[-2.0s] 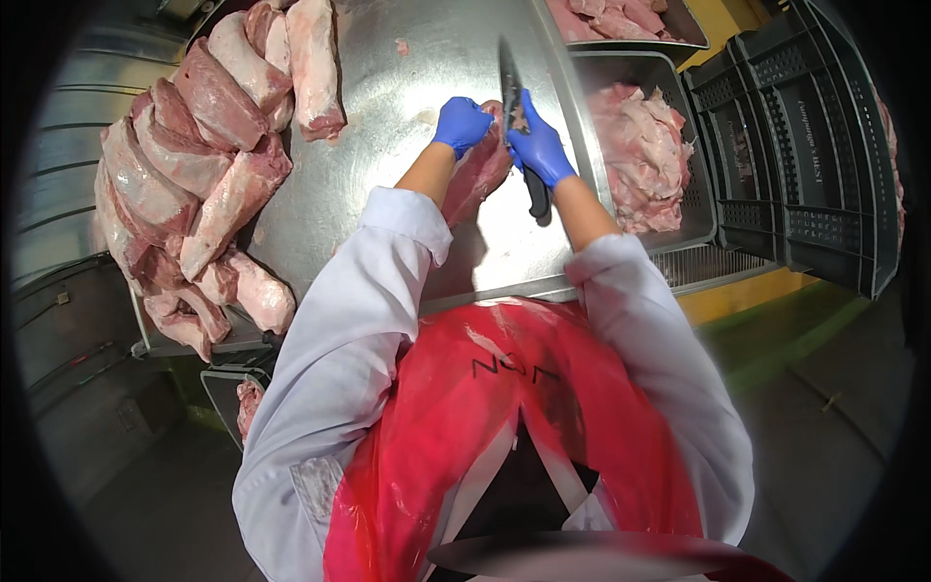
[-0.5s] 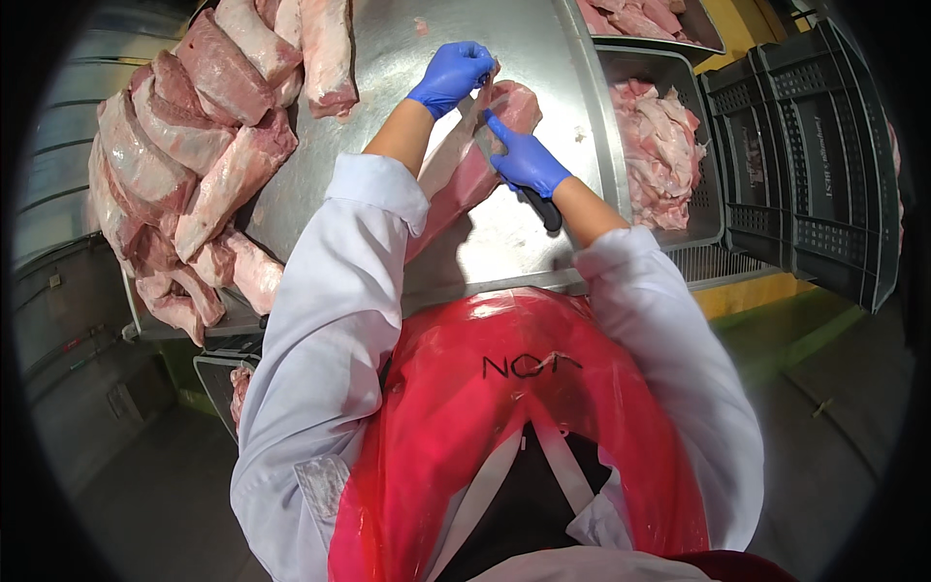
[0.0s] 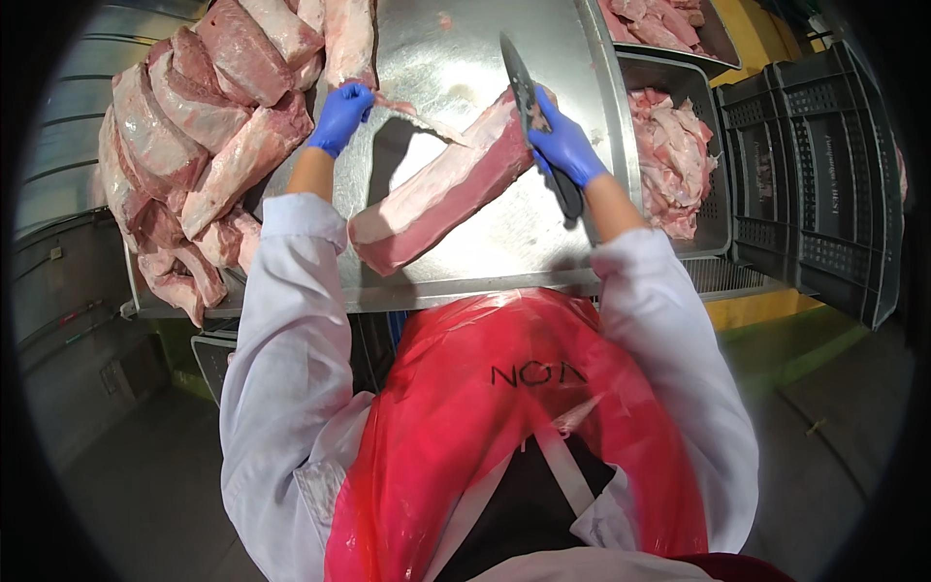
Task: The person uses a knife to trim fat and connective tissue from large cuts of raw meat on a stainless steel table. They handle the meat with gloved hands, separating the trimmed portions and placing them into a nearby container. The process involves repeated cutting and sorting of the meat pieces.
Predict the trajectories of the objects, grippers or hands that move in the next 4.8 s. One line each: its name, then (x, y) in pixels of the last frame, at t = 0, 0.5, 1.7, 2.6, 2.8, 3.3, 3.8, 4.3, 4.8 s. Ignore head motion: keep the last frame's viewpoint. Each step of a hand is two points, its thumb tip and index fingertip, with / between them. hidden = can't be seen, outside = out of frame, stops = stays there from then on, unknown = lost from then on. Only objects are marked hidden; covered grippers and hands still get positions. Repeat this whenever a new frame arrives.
black-handled knife: (535, 128) (523, 154) (510, 200) (505, 144) (482, 152) (522, 214) (476, 215) (456, 245) (433, 275)
lean pink pork loin: (444, 189) (475, 178) (452, 180) (464, 181) (465, 183) (465, 184) (460, 169) (464, 162) (465, 163)
pale strip of fat: (415, 116) (418, 178) (439, 155) (436, 173) (445, 167) (439, 167) (425, 179) (383, 193) (349, 229)
left hand: (374, 96)/(372, 102) (393, 225)/(377, 221) (459, 121)/(454, 124) (446, 154)/(440, 139) (445, 145)/(448, 130) (442, 131)/(443, 123) (412, 130)/(416, 118) (342, 149)/(345, 141) (273, 196)/(280, 184)
right hand: (534, 133)/(541, 92) (524, 164)/(531, 120) (509, 193)/(494, 148) (502, 150)/(503, 102) (485, 162)/(473, 120) (518, 209)/(491, 168) (482, 220)/(451, 183) (474, 256)/(446, 223) (437, 275)/(407, 239)

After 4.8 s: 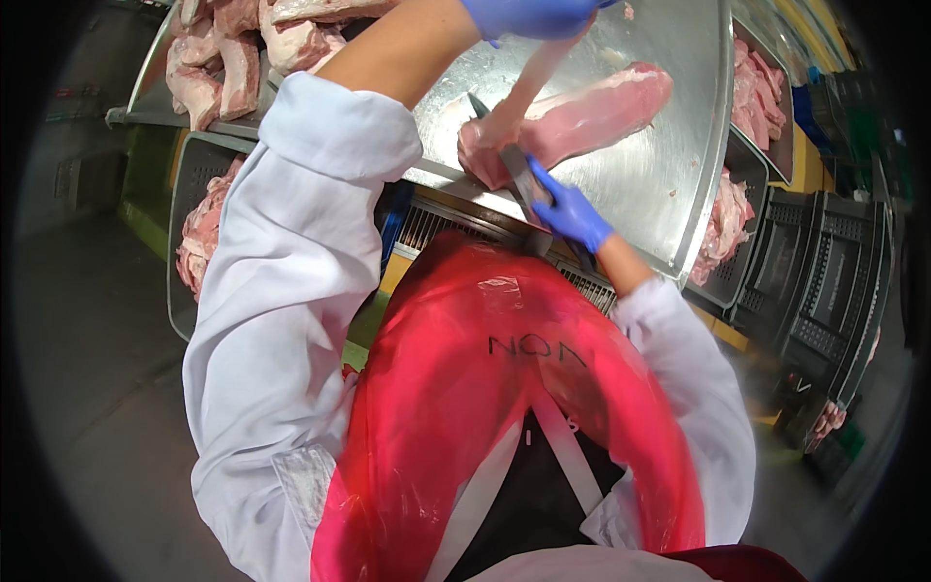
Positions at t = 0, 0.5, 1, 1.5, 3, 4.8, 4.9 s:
black-handled knife: (527, 186) (466, 179) (662, 225) (682, 183) (637, 140) (550, 164) (545, 174)
lean pink pork loin: (564, 124) (563, 119) (563, 119) (571, 131) (547, 135) (553, 107) (550, 108)
pale strip of fat: (527, 84) (609, 51) (772, 182) hidden hidden hidden hidden
long strip of meat trimming: hidden hidden hidden hidden (628, 83) (533, 26) (505, 23)
right hand: (530, 188)/(524, 140) (480, 196)/(459, 147) (653, 211)/(674, 180) (674, 195)/(698, 174) (643, 140)/(641, 107) (564, 171)/(549, 127) (556, 176)/(541, 134)

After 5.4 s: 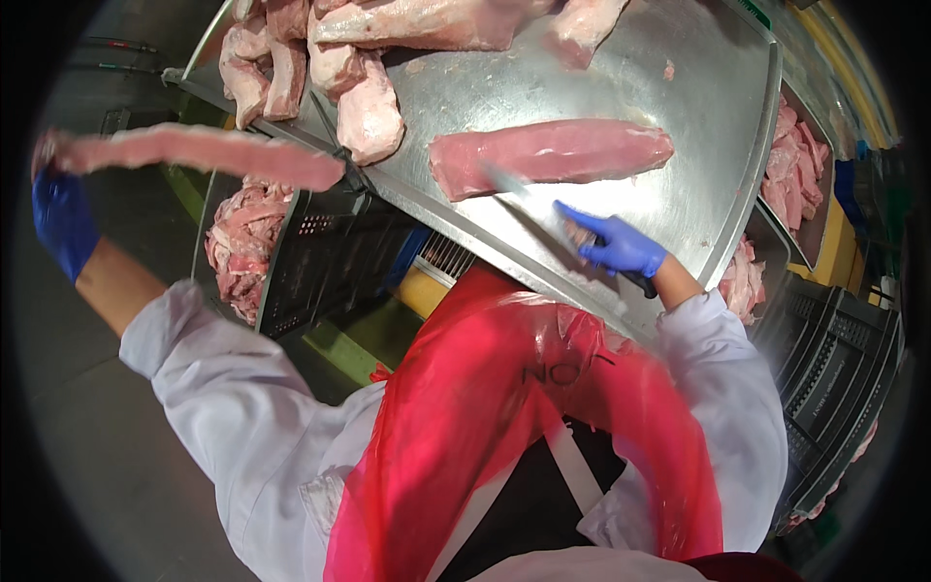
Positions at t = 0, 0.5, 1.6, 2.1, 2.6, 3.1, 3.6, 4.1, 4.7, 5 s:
black-handled knife: (567, 233) (638, 129) (672, 160) (636, 173) (611, 174) (582, 247) (548, 253) (642, 262) (669, 314) (677, 240)
lean pink pork loin: (550, 153) (550, 153) (582, 185) (574, 191) (567, 189) (574, 197) (578, 174) stops
thin strip of sinew: hidden hidden hidden hidden (617, 127) (588, 129) (275, 128) hidden hidden hidden
left hand: (63, 161)/(58, 143) (260, 149)/(248, 138) (627, 136)/(618, 138) (627, 135)/(621, 139) (623, 120)/(616, 125) (613, 105)/(616, 108) (218, 115)/(229, 87) (408, 129)/(395, 121) (644, 115)/(635, 117) (642, 109)/(640, 113)
right hand: (585, 249)/(563, 199) (624, 132)/(658, 111) (658, 168)/(695, 151) (633, 182)/(650, 152) (605, 180)/(620, 146) (585, 254)/(591, 201) (561, 275)/(554, 223) (633, 281)/(657, 242) (649, 332)/(687, 308) (666, 249)/(702, 226)

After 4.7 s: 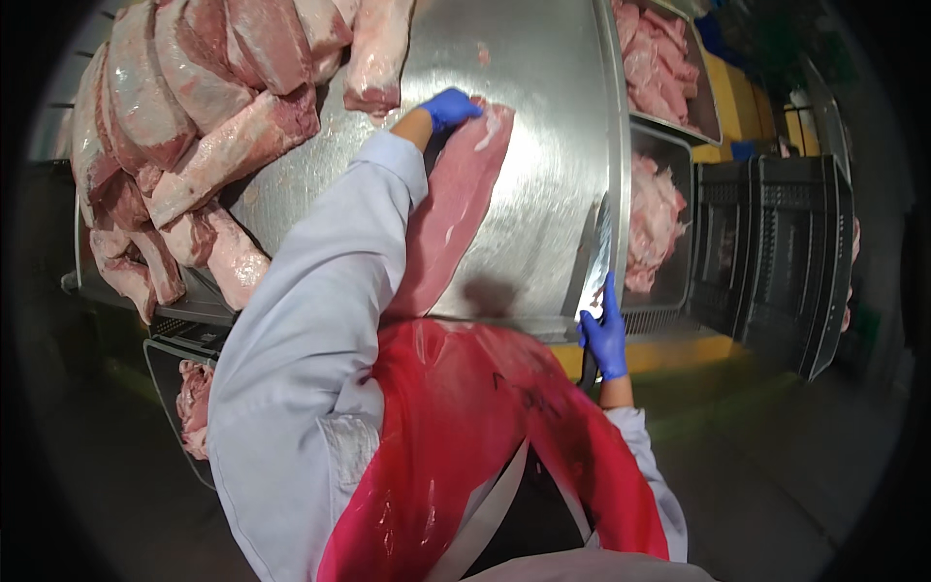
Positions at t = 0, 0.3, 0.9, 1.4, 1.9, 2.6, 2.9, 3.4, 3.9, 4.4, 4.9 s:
black-handled knife: (595, 291) (568, 225) (499, 191) (511, 248) (455, 202) (570, 297) (592, 297) (588, 302) (600, 305) (596, 307) (622, 298)
lean pink pork loin: (451, 211) (445, 214) (437, 225) (438, 227) (441, 226) (505, 203) (494, 175) (594, 107) hidden hidden hidden
fat-capped pork loin: (378, 51) (378, 51) (378, 51) (378, 51) (378, 51) (378, 51) (378, 51) (378, 51) (391, 15) (382, 60) (523, 194)
small scrap of fat: hidden hidden (485, 114) (145, 217) hidden hidden hidden hidden hidden hidden hidden
cut half of pork loin: hidden hidden hidden hidden hidden (455, 89) (664, 47) hidden hidden hidden hidden
left hand: (482, 111)/(475, 116) (475, 112)/(476, 114) (487, 108)/(470, 98) (157, 235)/(145, 204) (394, 298)/(360, 265) (464, 90)/(469, 75) (488, 185)/(449, 132) (558, 85)/(564, 85) (401, 42)/(357, 20) (400, 99)/(344, 66) (490, 196)/(521, 150)
right hand: (585, 317)/(610, 276) (562, 239)/(586, 198) (497, 180)/(498, 134) (523, 279)/(522, 228) (463, 216)/(444, 176) (582, 321)/(582, 280) (589, 325)/(606, 284) (584, 334)/(604, 297) (594, 339)/(613, 304) (587, 344)/(608, 310) (615, 332)/(639, 297)

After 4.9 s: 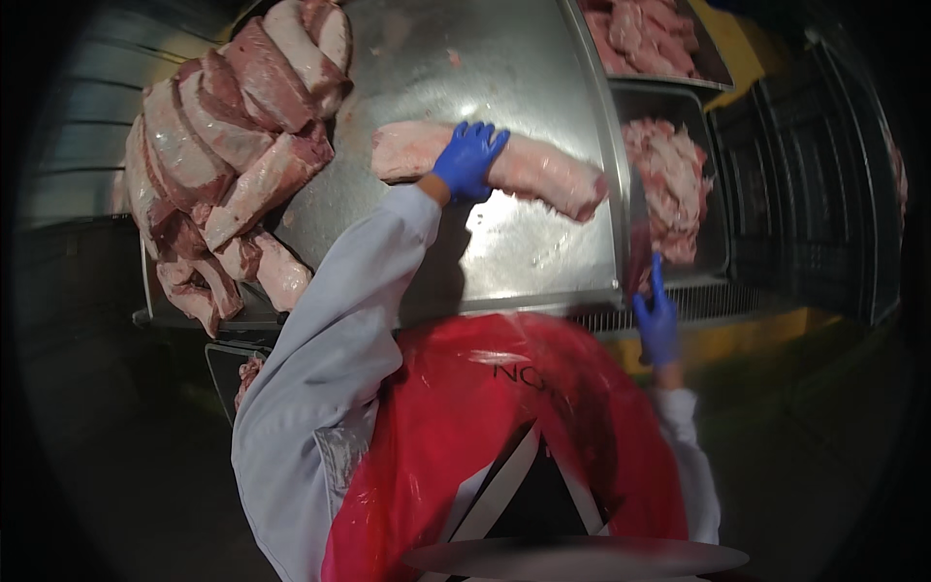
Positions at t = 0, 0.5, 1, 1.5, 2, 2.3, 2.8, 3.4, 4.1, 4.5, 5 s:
black-handled knife: (640, 262) (646, 311) (636, 297) (637, 274) (633, 265) (576, 204) (526, 146) (513, 147) (528, 310) (616, 302) (583, 183)
fat-capped pork loin: (490, 166) (458, 107) (434, 136) (439, 175) (394, 137) (428, 154) (436, 172) (444, 179) (470, 157) (423, 149) (439, 188)
left hand: (488, 182)/(504, 134) (471, 118)/(465, 108) (470, 134)/(455, 110) (475, 167)/(455, 117) (429, 122)/(431, 100) (476, 134)/(445, 82) (478, 130)/(469, 84) (480, 120)/(469, 76) (496, 138)/(470, 85) (431, 124)/(430, 125) (442, 118)/(436, 108)
right hand: (639, 301)/(658, 258) (635, 351)/(662, 314) (627, 337)/(651, 298) (629, 312)/(655, 273) (625, 297)/(654, 259) (565, 196)/(582, 162) (514, 113)/(527, 100) (498, 143)/(511, 114) (538, 323)/(541, 277) (613, 318)/(635, 274) (576, 188)/(584, 144)

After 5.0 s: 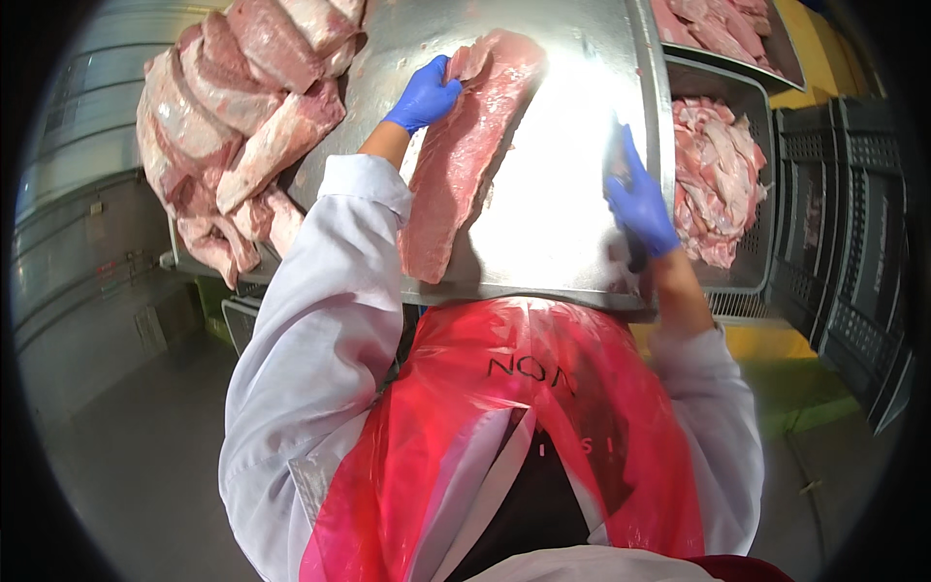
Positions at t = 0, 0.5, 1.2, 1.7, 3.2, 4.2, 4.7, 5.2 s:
black-handled knife: (618, 175) (487, 202) (458, 267) (473, 262) (466, 298) (547, 96) (499, 151) (407, 177)
fat-capped pork loin: (465, 145) (480, 153) (460, 158) (472, 159) (472, 159) (505, 165) (512, 197) (504, 193)
long strip of meat trimming: (465, 64) (399, 128) (278, 238) (209, 357) hidden hidden hidden hidden
left hand: (460, 81)/(455, 68) (392, 71)/(398, 38) (189, 150)/(192, 133) (155, 402)/(145, 390) (299, 358)/(299, 358) (437, 223)/(439, 181) (427, 189)/(416, 183) (421, 175)/(423, 179)
right hand: (609, 180)/(626, 128) (482, 207)/(462, 166) (478, 258)/(442, 234) (486, 263)/(450, 227) (484, 290)/(438, 267) (561, 119)/(550, 80) (505, 170)/(493, 115) (426, 178)/(389, 154)

